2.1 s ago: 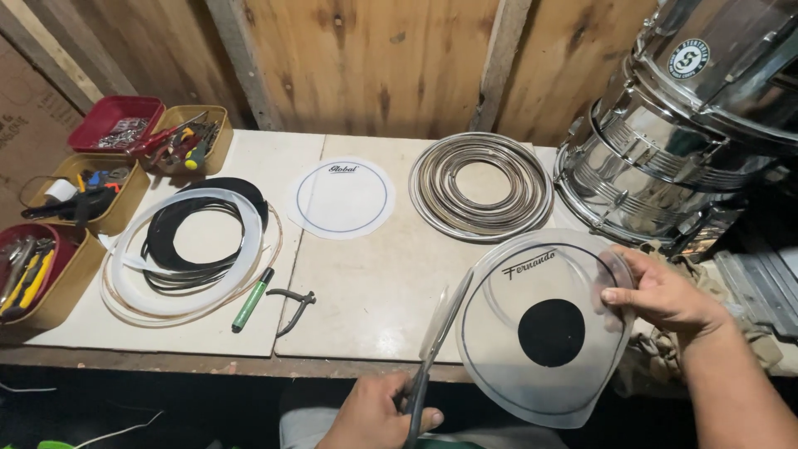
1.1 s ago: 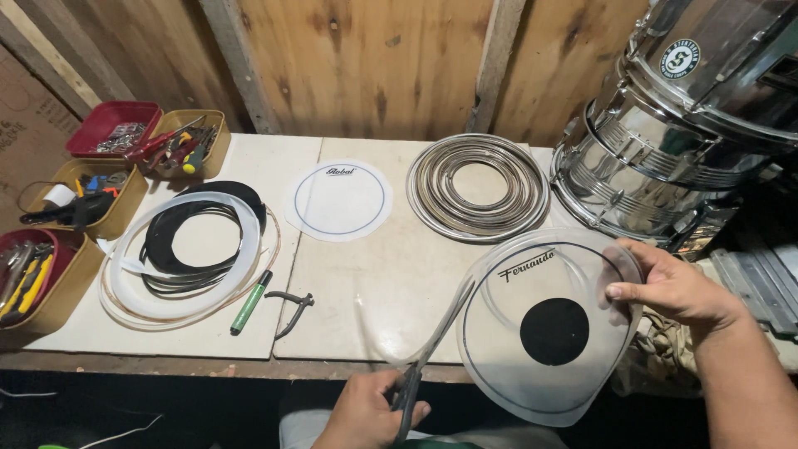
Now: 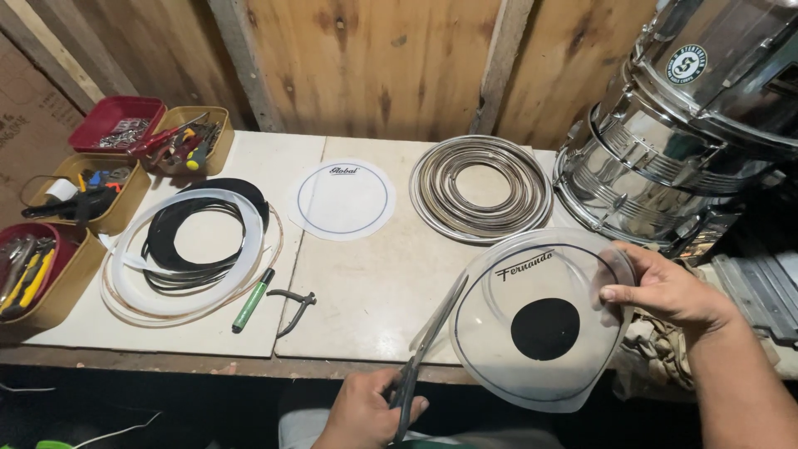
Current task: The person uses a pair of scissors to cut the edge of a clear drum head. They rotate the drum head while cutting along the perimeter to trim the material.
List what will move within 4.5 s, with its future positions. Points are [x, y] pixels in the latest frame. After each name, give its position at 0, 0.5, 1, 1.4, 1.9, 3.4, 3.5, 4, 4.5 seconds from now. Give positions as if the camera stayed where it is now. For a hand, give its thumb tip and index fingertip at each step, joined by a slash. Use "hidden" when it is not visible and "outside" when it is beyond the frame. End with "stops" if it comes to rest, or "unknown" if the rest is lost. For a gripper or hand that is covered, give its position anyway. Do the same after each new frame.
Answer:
black-handled scissors: [419, 355] [420, 356] [424, 353] [421, 349] [420, 353] [420, 345] [419, 346] [417, 342] [414, 340]
clear Fernando drum head with black dot: [545, 328] [552, 334] [549, 340] [546, 339] [553, 342] [542, 339] stops
left hand: [423, 401]/[399, 408] [422, 407]/[405, 405] [428, 407]/[409, 404] [421, 402]/[396, 403] [417, 404]/[401, 403] [419, 394]/[400, 396] [418, 395]/[394, 400] [414, 389]/[385, 393] [410, 385]/[381, 389]
right hand: [605, 293]/[601, 270] [604, 293]/[603, 275] [601, 299]/[594, 278] [598, 297]/[590, 278] [599, 294]/[586, 273] [586, 297]/[583, 283] [586, 296]/[579, 282] [584, 296]/[577, 281] [577, 298]/[565, 280]

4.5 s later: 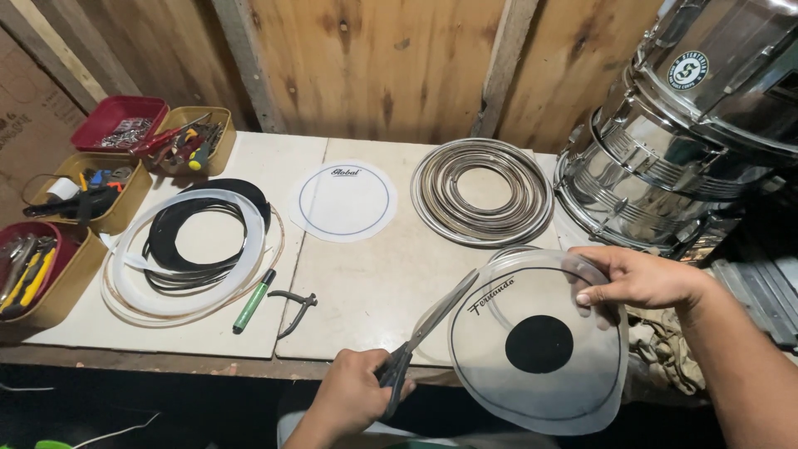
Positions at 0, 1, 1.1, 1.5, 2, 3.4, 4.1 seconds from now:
black-handled scissors: [415, 340] [415, 339] [415, 339] [414, 339] [404, 326] [392, 288] [400, 291]
clear Fernando drum head with black dot: [539, 344] [540, 351] [540, 349] [539, 351] [519, 325] [457, 188] [473, 175]
left hand: [411, 386]/[382, 389] [408, 385]/[386, 386] [406, 381]/[385, 384] [408, 382]/[389, 381] [407, 369]/[384, 370] [424, 319]/[411, 340] [433, 327]/[416, 348]
right hand: [578, 299]/[566, 282] [572, 302]/[573, 289] [572, 300]/[571, 288] [569, 303]/[571, 289] [556, 287]/[548, 259] [425, 263]/[436, 251] [444, 240]/[451, 243]

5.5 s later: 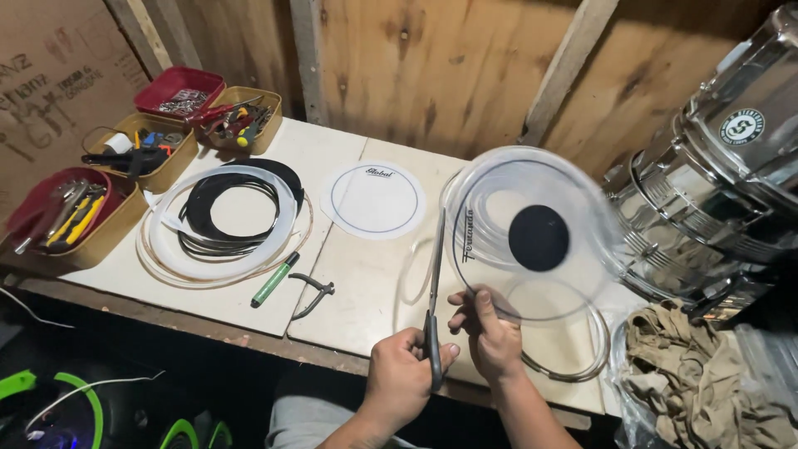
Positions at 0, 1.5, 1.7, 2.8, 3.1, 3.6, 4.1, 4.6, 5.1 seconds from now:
clear Fernando drum head with black dot: [539, 237] [537, 242] [537, 243] [538, 250] [532, 248] [534, 248] [532, 254] [532, 260] [529, 265]
thin translucent plastic trim ring: [420, 266] [413, 295] [422, 286] [407, 293] [403, 295] stops
left hand: [457, 349]/[435, 361] [446, 352]/[423, 361] [446, 352]/[424, 362] [437, 350]/[414, 363] [437, 351]/[407, 360] [437, 350]/[414, 360] [435, 347]/[410, 357] [430, 351]/[402, 359] [430, 353]/[405, 359]
right hand: [481, 293]/[471, 290] [491, 302]/[480, 308] [491, 305]/[480, 311] [490, 313]/[480, 313] [493, 316]/[484, 321] [497, 316]/[486, 322] [504, 325]/[494, 332] [508, 331]/[505, 348] [517, 338]/[520, 362]

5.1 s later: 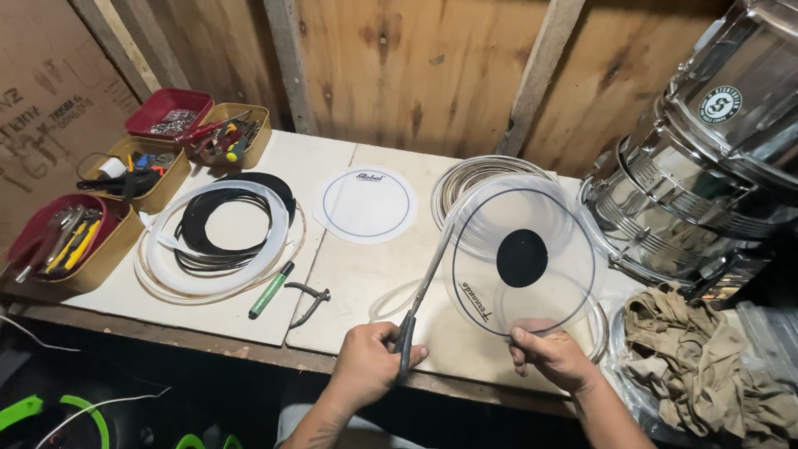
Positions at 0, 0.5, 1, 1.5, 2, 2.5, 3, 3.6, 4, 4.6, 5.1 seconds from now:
black-handled scissors: [414, 303] [419, 301] [417, 302] [423, 301] [421, 311] [416, 308] [413, 306] [420, 303] [425, 303] [430, 299] [424, 303]
clear Fernando drum head with black dot: [521, 258] [524, 260] [533, 265] [519, 240] [518, 252] [527, 255] [528, 259] [537, 263] [541, 261] [523, 243] [531, 246]
thin translucent plastic trim ring: [398, 301] [405, 289] [404, 288] [413, 280] [409, 286] [403, 282] [400, 288] [402, 286] [408, 282] [421, 261] [407, 274]
left hand: [426, 353]/[401, 360] [432, 350]/[407, 357] [423, 351]/[399, 355] [436, 346]/[416, 358] [436, 357]/[420, 366] [427, 355]/[403, 365] [423, 354]/[402, 361] [430, 352]/[405, 359] [435, 351]/[411, 361] [447, 339]/[435, 346] [440, 346]/[420, 356]
right hand: [514, 331]/[518, 355] [520, 333]/[525, 351] [538, 338]/[551, 358] [542, 309]/[539, 305] [506, 314]/[508, 298] [516, 318]/[515, 302] [521, 323]/[517, 311] [537, 326]/[527, 314] [545, 325]/[534, 315] [532, 313]/[523, 282] [493, 305]/[491, 296]

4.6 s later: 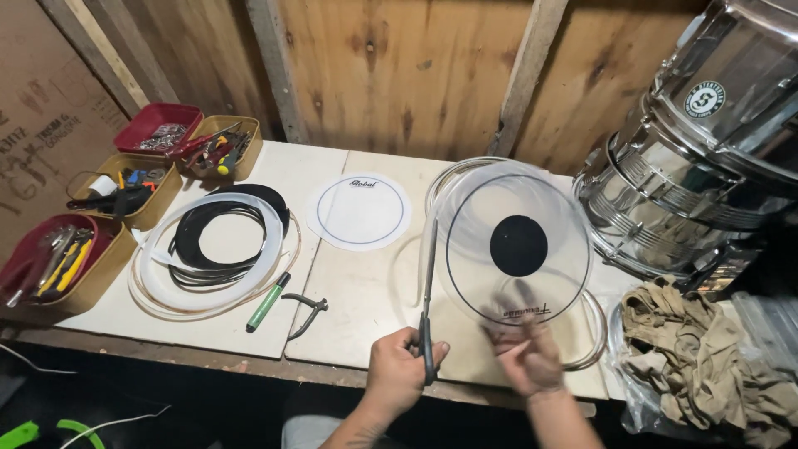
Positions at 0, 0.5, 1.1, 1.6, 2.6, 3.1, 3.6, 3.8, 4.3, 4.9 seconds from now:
black-handled scissors: [426, 306] [421, 310] [424, 311] [425, 308] [432, 299] [433, 298] [434, 302] [427, 303] [428, 327] [418, 340]
clear Fernando drum head with black dot: [517, 246] [525, 249] [529, 249] [528, 249] [534, 256] [529, 260] [524, 270] [505, 283] [529, 266] [527, 262]
thin translucent plastic trim ring: [415, 269] [400, 283] [394, 297] [399, 291] [403, 286] [400, 282] [394, 278] [380, 275] stops
left hand: [445, 346]/[433, 353] [438, 353]/[419, 364] [440, 354]/[417, 368] [439, 353]/[421, 363] [445, 339]/[420, 349] [446, 337]/[425, 345] [444, 341]/[422, 348] [435, 338]/[419, 346] [436, 367]/[421, 371] [410, 369]/[394, 348]
right hand: [529, 316]/[518, 285] [490, 308]/[487, 299] [501, 311]/[496, 303] [507, 312]/[499, 307] [529, 318]/[521, 309] [533, 321]/[526, 313] [533, 331]/[527, 326] [527, 340]/[522, 335] [549, 334]/[547, 313] [568, 333]/[573, 302]

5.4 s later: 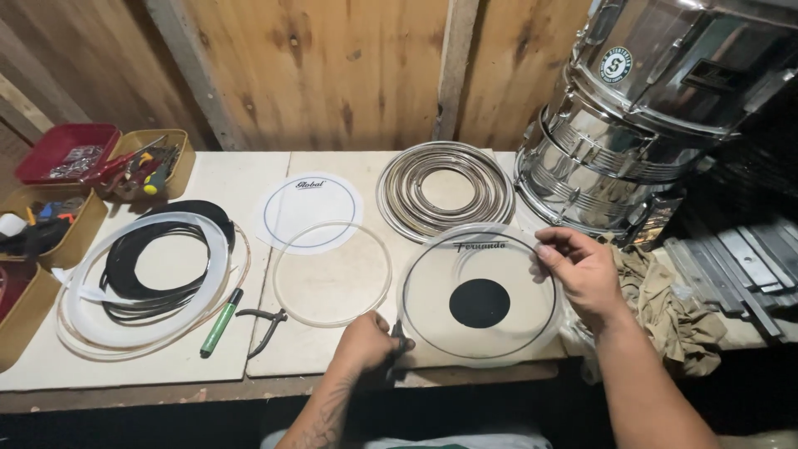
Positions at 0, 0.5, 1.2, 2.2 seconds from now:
clear Fernando drum head with black dot: [479, 302] [456, 307] [423, 321] [422, 339]
left hand: [412, 346]/[385, 334] [416, 366]/[409, 355] [363, 315]/[366, 307] [382, 321]/[379, 309]
right hand: [539, 250]/[537, 237] [517, 271]/[515, 259] [501, 286]/[503, 277] [465, 296]/[460, 289]

